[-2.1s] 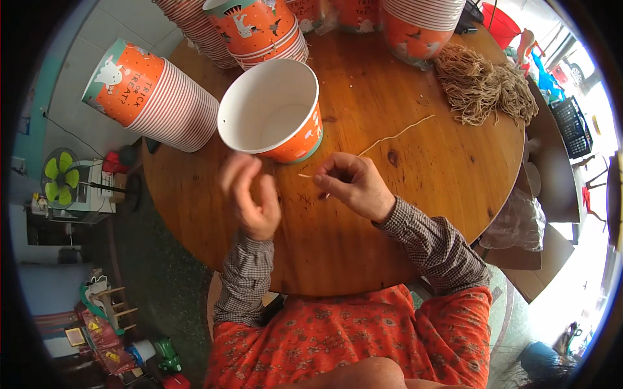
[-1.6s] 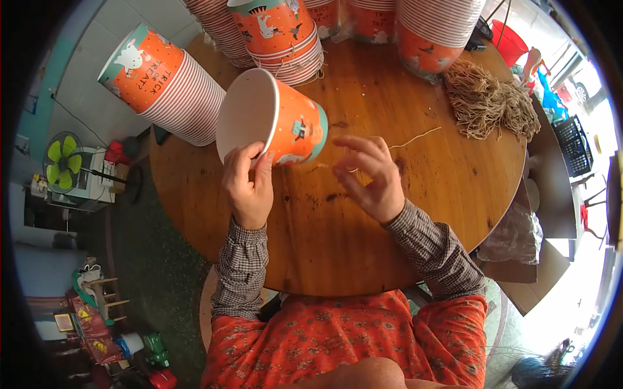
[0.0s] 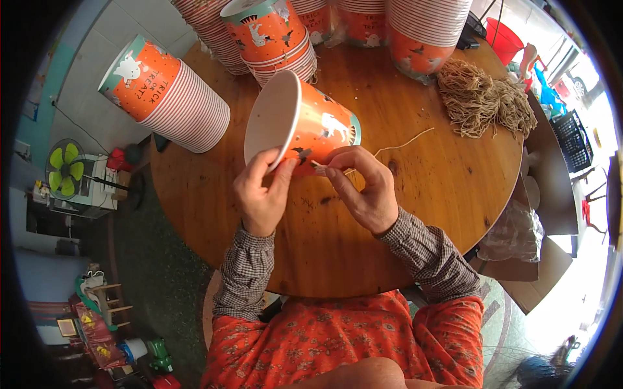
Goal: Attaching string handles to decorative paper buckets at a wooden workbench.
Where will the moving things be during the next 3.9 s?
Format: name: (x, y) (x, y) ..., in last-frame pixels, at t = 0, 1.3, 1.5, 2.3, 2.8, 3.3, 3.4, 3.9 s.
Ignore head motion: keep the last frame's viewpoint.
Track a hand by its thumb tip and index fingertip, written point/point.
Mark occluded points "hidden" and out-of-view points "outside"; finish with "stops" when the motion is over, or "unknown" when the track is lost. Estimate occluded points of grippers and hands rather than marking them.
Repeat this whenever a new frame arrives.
orange paper bucket: (296, 125) (285, 140) (284, 141) (298, 152) stops
piece of tan string: (376, 153) (376, 154) (376, 155) (386, 159) (371, 160) (351, 158) (345, 158) (360, 152)
left hand: (290, 162)/(281, 152) (314, 157)/(319, 149) (314, 158)/(317, 153) (313, 157)/(323, 134) (311, 178)/(316, 161) (290, 143)/(299, 136) (307, 141)/(312, 133) (352, 154)/(352, 153)
right hand: (330, 180)/(330, 172) (327, 168)/(329, 169) (326, 167)/(327, 167) (336, 162)/(338, 157) (339, 160)/(338, 156) (342, 165)/(339, 156) (344, 166)/(341, 156) (368, 157)/(365, 147)

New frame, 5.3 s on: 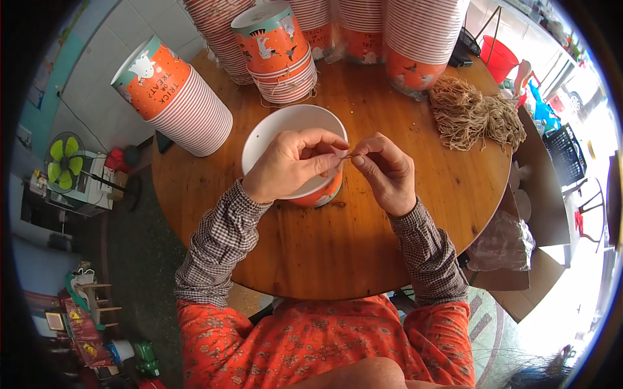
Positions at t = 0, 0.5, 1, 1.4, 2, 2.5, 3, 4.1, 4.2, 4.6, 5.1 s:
left hand: (338, 159)/(344, 151) (333, 155)/(338, 153) (341, 161)/(345, 157) (341, 158)/(341, 151) (341, 161)/(340, 147) (334, 158)/(334, 154) (335, 161)/(334, 155) (330, 163)/(335, 163) (330, 160)/(338, 163) (328, 154)/(340, 154) (335, 162)/(341, 161)
right hand: (354, 160)/(356, 157) (353, 160)/(357, 157) (371, 149)/(373, 150) (355, 165)/(352, 162) (351, 157)/(347, 153) (345, 166)/(346, 156) (348, 166)/(350, 159) (347, 165)/(349, 160) (346, 164)/(347, 160) (345, 166)/(345, 154) (360, 154)/(360, 148)

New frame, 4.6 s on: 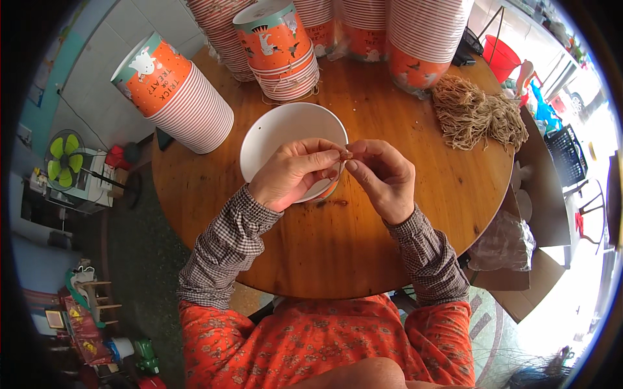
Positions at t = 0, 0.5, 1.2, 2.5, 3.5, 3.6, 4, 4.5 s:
piece of tan string: (347, 157) (354, 159) (353, 161) (344, 162) (352, 169) (355, 166) (366, 164) (368, 168)
left hand: (331, 151)/(343, 152) (339, 160)/(345, 159) (339, 168)/(341, 164) (338, 163)/(338, 167) (336, 166)/(336, 168) (343, 170)/(342, 171) (345, 170)/(345, 162) (354, 175)/(355, 166)
right hand: (349, 164)/(349, 151) (364, 152)/(364, 146) (358, 153)/(359, 149) (348, 169)/(347, 162) (368, 170)/(368, 168) (364, 167)/(365, 166) (381, 152)/(375, 134) (385, 159)/(373, 146)

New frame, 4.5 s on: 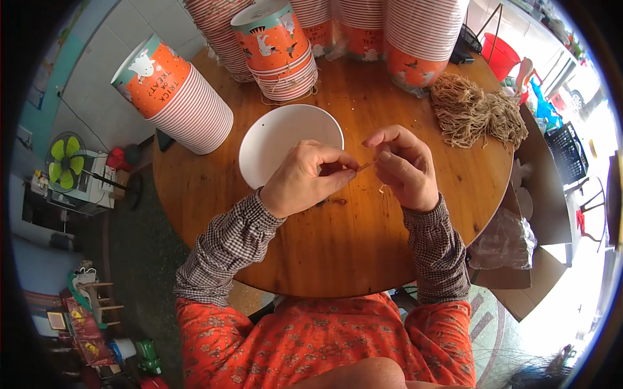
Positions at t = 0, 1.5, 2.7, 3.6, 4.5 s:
orange paper bucket: (292, 152) (295, 154) (291, 215) stops
piece of tan string: (366, 166) (406, 148) (331, 147) (338, 170) (343, 170)
left hand: (352, 174)/(353, 165) (328, 198)/(326, 187) (293, 133)/(319, 158) (328, 153)/(320, 154) (338, 162)/(330, 157)
right hand: (382, 157)/(370, 144) (442, 132)/(442, 121) (366, 117)/(352, 112) (342, 160)/(343, 157) (352, 165)/(348, 165)

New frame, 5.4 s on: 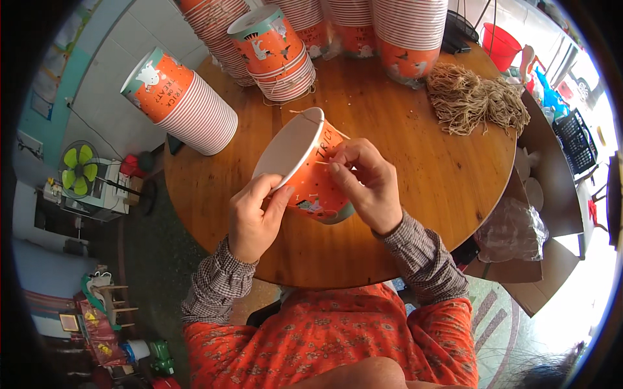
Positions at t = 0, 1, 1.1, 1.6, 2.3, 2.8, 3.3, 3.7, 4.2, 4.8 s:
orange paper bucket: (306, 167) (289, 163) (290, 163) (290, 165) (290, 160) (280, 143) (282, 142) (280, 136) (286, 142) (284, 150)
piece of tan string: (339, 131) (320, 136) (320, 136) (319, 149) (321, 168) (322, 117) (322, 115) (319, 108) (329, 125) (320, 122)
left hand: (289, 187)/(283, 184) (264, 190)/(268, 160) (265, 188)/(269, 163) (243, 185)/(253, 171) (243, 189)/(254, 144) (274, 174)/(289, 148) (270, 179)/(271, 163) (276, 165)/(284, 148) (291, 173)/(291, 163) (296, 182)/(296, 172)
right hand: (333, 169)/(338, 165) (324, 174)/(323, 176) (325, 173)/(324, 175) (308, 201)/(310, 199) (327, 174)/(326, 174) (339, 157)/(337, 160) (333, 167)/(335, 168) (336, 167)/(337, 165) (325, 168)/(330, 164) (324, 174)/(330, 169)

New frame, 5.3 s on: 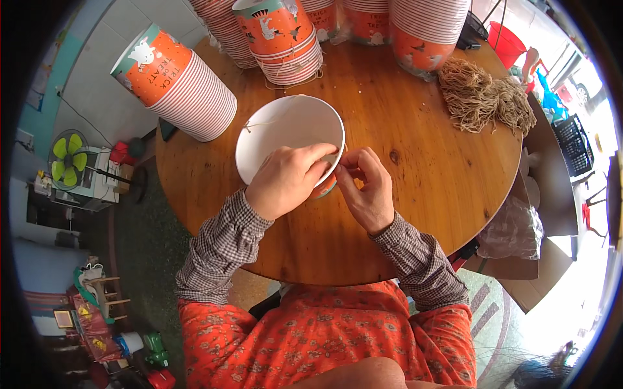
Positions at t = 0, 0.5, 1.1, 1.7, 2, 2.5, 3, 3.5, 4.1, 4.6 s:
piece of tan string: (329, 156) (327, 157) (335, 149) (331, 152) (355, 155) (355, 149) (354, 150) (357, 145) (361, 148) (359, 150)
left hand: (324, 160)/(331, 147) (327, 161)/(329, 157) (320, 155)/(329, 149) (337, 158)/(340, 150) (332, 146)/(335, 146) (353, 156)/(354, 159) (349, 147)/(354, 149) (346, 149)/(349, 143) (349, 151)/(352, 142) (357, 150)/(358, 136)
right hand: (338, 169)/(343, 163) (340, 168)/(343, 163) (335, 160)/(333, 146) (344, 159)/(338, 145) (375, 148)/(370, 130) (362, 138)/(355, 127) (362, 161)/(365, 148) (377, 150)/(377, 143) (385, 145)/(383, 137) (366, 162)/(366, 157)

